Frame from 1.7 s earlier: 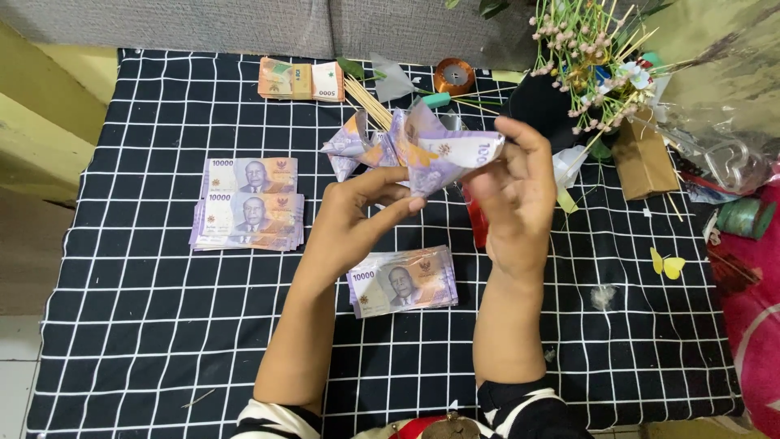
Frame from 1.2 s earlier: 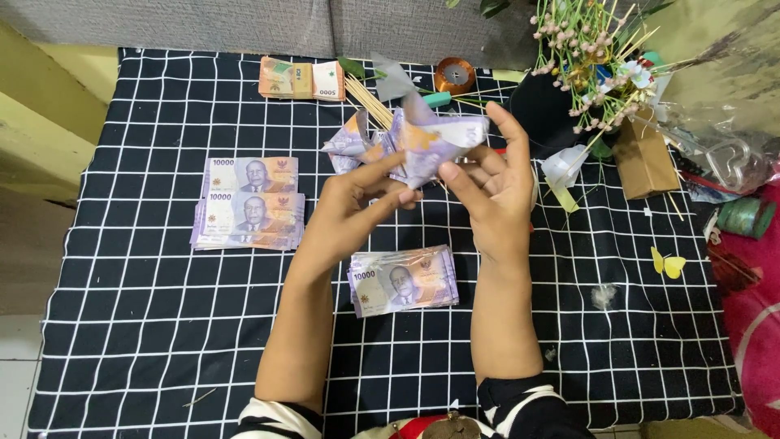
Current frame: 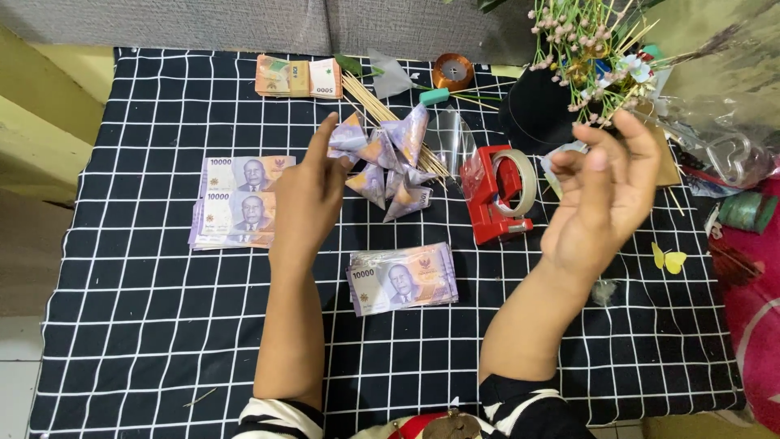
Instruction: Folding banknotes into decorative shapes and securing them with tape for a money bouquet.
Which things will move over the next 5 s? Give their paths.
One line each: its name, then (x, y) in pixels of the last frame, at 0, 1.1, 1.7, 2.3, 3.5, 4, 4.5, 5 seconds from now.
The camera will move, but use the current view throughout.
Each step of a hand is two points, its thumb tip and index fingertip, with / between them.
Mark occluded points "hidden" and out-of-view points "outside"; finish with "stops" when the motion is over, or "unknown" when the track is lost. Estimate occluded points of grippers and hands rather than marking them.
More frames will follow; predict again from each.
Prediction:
right hand: (598, 151)/(621, 121) (519, 213)/(532, 213) (520, 210)/(528, 206) (520, 210)/(529, 204) (522, 225)/(517, 206) (524, 244)/(519, 211) (514, 253)/(514, 220) (511, 236)/(530, 223)

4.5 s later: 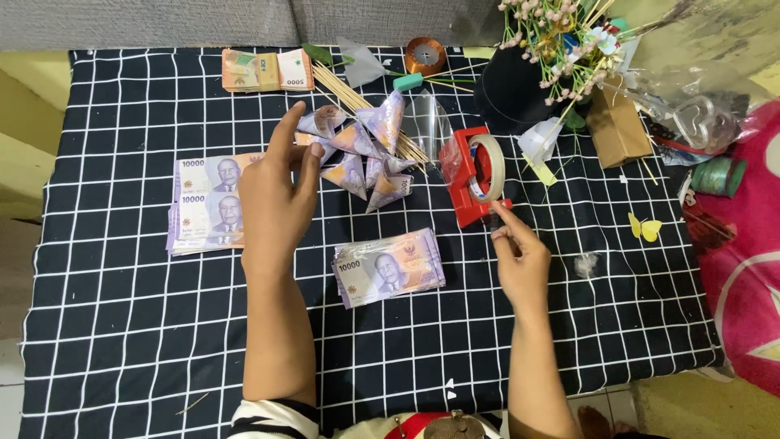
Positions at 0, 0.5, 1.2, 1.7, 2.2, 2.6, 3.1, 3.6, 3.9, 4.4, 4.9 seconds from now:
purple 10000 rupiah banknote: (390, 266) (390, 266) (390, 266) (394, 275) (423, 238) (397, 180) (365, 141) (400, 185) (407, 191) (414, 190) (414, 186)
left hand: (318, 148)/(304, 107) (318, 147)/(304, 106) (320, 148)/(307, 109) (316, 148)/(303, 110) (403, 208)/(402, 143) (382, 159)/(371, 172) (337, 151)/(324, 130) (382, 199)/(392, 187) (383, 207)/(414, 196) (375, 210)/(418, 202) (405, 196)/(423, 202)
right hand: (496, 236)/(493, 203) (492, 219)/(509, 205) (487, 241)/(522, 220) (434, 268)/(446, 261) (453, 217)/(461, 208) (535, 162)/(485, 102) (409, 162)/(422, 134) (445, 190)/(436, 187) (438, 195)/(434, 193) (437, 211)/(474, 197) (441, 194)/(449, 188)

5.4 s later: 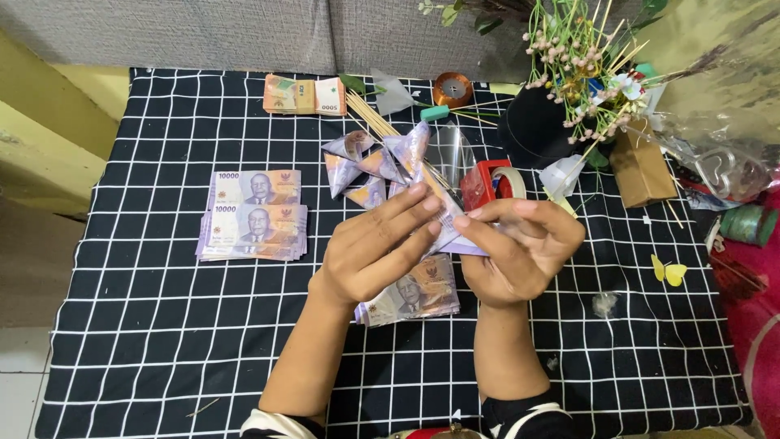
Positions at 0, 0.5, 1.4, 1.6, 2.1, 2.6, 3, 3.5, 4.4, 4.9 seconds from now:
purple 10000 rupiah banknote: (446, 219) (446, 223) (434, 209) (427, 212) (420, 219) (428, 220) (427, 217) (432, 215) (442, 245) (437, 239)
left hand: (431, 226)/(445, 230) (433, 232)/(443, 229) (406, 207)/(429, 179) (411, 207)/(428, 195) (399, 217)/(414, 202) (397, 241)/(410, 207) (399, 239)/(412, 215) (410, 226)/(432, 208) (435, 253)/(440, 245) (431, 248)/(440, 235)
right hand: (474, 214)/(462, 219) (466, 222)/(460, 224) (444, 200)/(459, 202) (432, 201)/(450, 200) (433, 209)/(434, 199) (434, 216)/(437, 201) (432, 222)/(437, 207) (456, 211)/(459, 211) (461, 265)/(476, 245) (453, 257)/(464, 243)

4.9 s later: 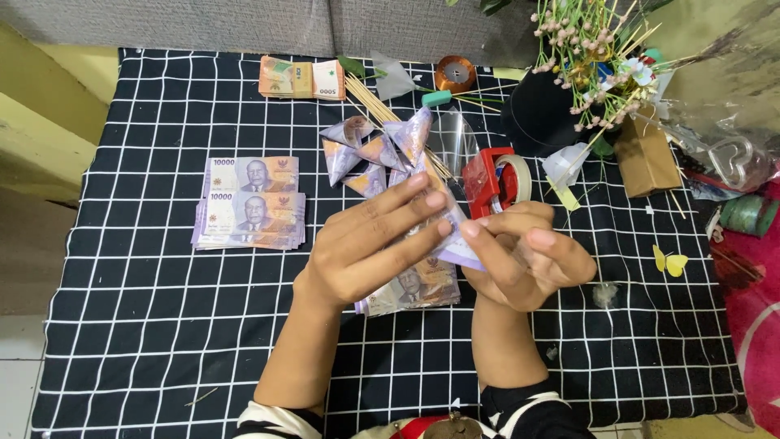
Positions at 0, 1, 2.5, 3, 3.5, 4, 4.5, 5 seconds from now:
purple 10000 rupiah banknote: (442, 224) (433, 180) (426, 204) (425, 195) (409, 184) (392, 163) (477, 173) (456, 185)
left hand: (437, 234)/(446, 221) (431, 193)/(449, 185) (433, 232)/(444, 204) (412, 214)/(440, 194) (402, 209)/(426, 202) (391, 180)/(404, 150) (431, 203)/(424, 167) (409, 202)/(422, 182)
right hand: (459, 244)/(470, 229) (459, 228)/(461, 208) (462, 215)/(507, 199) (457, 227)/(491, 191) (450, 248)/(441, 211) (452, 201)/(429, 185) (517, 164)/(509, 160) (471, 194)/(479, 170)

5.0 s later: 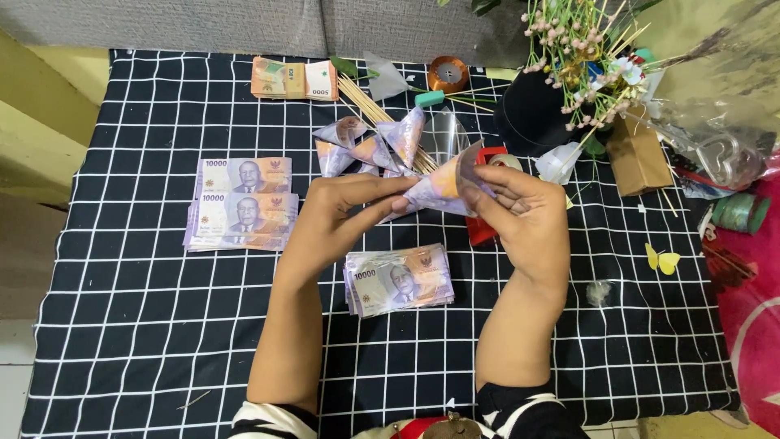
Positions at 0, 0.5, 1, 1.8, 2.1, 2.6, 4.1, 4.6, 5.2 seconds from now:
purple 10000 rupiah banknote: (447, 184) (448, 178) (451, 148) (397, 195) stops
left hand: (401, 202)/(414, 181) (401, 190)/(409, 182) (367, 153)/(369, 129) (289, 136)/(293, 115) (288, 135)/(292, 114) (286, 137)/(288, 115) (295, 132)/(300, 115) (297, 133)/(302, 116) (299, 133)/(306, 117)
right hand: (464, 193)/(471, 169) (473, 180)/(469, 162) (461, 171)/(462, 166) (419, 194)/(407, 190) (434, 175)/(423, 158) (640, 188)/(641, 181) (508, 214)/(520, 206) (518, 219)/(515, 211) (515, 230)/(513, 208)

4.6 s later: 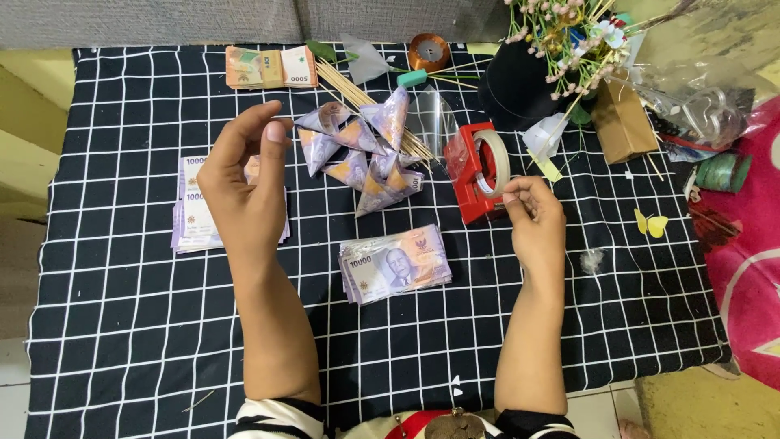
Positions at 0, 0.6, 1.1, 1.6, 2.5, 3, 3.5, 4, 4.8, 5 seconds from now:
purple 10000 rupiah banknote: (396, 263) (396, 263) (396, 263) (396, 263) (396, 263) (396, 263) (397, 263) (415, 238) (389, 151) (405, 154)
left hand: (274, 123)/(277, 105) (275, 123)/(281, 105) (281, 122)/(287, 104) (289, 122)/(292, 104) (290, 123)/(294, 106) (291, 123)/(295, 105) (284, 124)/(288, 108) (415, 222)/(415, 159) (366, 167)/(353, 139) (386, 172)/(381, 140)
right hand: (507, 197)/(504, 189) (505, 208)/(502, 186) (500, 222)/(495, 195) (498, 216)/(524, 198) (514, 215)/(516, 199) (441, 262)/(470, 248) (441, 262)/(453, 266) (468, 206)/(462, 204) (425, 162)/(436, 137) (443, 163)/(458, 139)

